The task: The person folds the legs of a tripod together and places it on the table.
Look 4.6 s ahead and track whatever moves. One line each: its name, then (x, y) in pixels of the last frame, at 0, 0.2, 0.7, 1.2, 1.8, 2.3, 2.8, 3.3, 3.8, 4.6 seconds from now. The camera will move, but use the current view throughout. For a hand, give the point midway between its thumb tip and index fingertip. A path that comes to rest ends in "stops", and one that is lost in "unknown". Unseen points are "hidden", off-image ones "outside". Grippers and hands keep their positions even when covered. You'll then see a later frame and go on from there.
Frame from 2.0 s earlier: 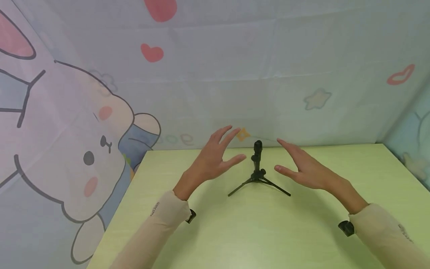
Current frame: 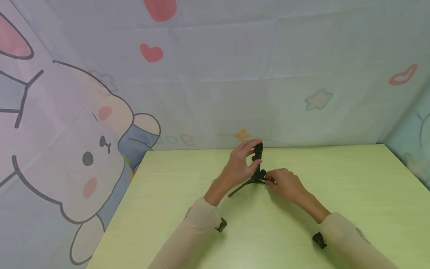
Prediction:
right hand: (261, 179) (261, 180) (263, 181) (262, 179) (263, 176) (262, 173) stops

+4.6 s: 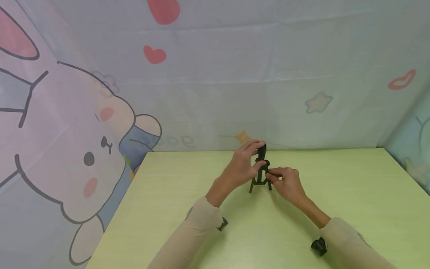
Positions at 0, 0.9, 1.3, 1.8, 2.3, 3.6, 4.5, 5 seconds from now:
right hand: (261, 172) (260, 172) (261, 174) (263, 182) (262, 183) (258, 180) (259, 183) (264, 179)

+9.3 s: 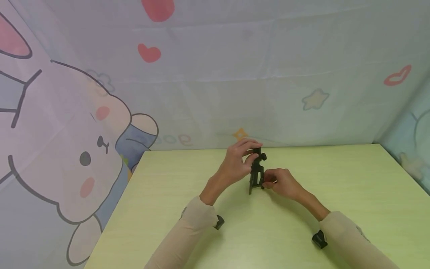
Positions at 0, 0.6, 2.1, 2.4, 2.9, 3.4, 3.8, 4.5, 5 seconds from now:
small black tripod: (256, 167) (255, 169) (257, 169) (256, 168) (255, 164) (252, 165) (251, 169) (251, 175) (250, 179)
left hand: (256, 150) (255, 151) (257, 153) (255, 153) (246, 152) (233, 161) (228, 167) (230, 175) (229, 177)
right hand: (259, 181) (256, 186) (252, 183) (250, 183) (255, 177) (266, 169) (268, 169) (267, 174) (266, 176)

